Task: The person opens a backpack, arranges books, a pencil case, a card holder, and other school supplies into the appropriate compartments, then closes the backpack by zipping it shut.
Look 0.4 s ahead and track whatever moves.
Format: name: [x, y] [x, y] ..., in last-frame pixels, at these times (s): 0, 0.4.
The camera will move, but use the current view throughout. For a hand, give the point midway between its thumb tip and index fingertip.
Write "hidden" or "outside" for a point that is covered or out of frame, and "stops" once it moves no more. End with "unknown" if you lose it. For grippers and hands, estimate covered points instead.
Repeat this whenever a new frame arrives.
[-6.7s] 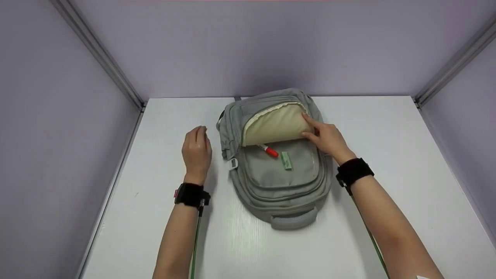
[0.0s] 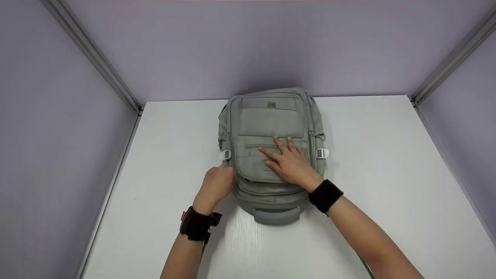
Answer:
left hand: [229, 177] [242, 189]

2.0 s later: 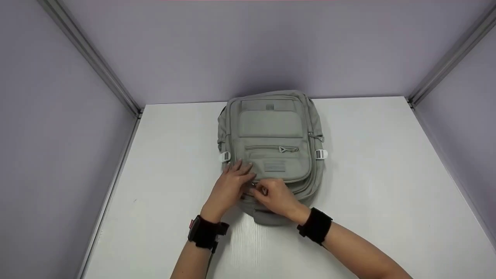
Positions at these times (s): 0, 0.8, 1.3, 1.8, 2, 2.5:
right hand: [253, 192] [269, 189] [296, 187] [315, 177] [316, 169] [316, 148]

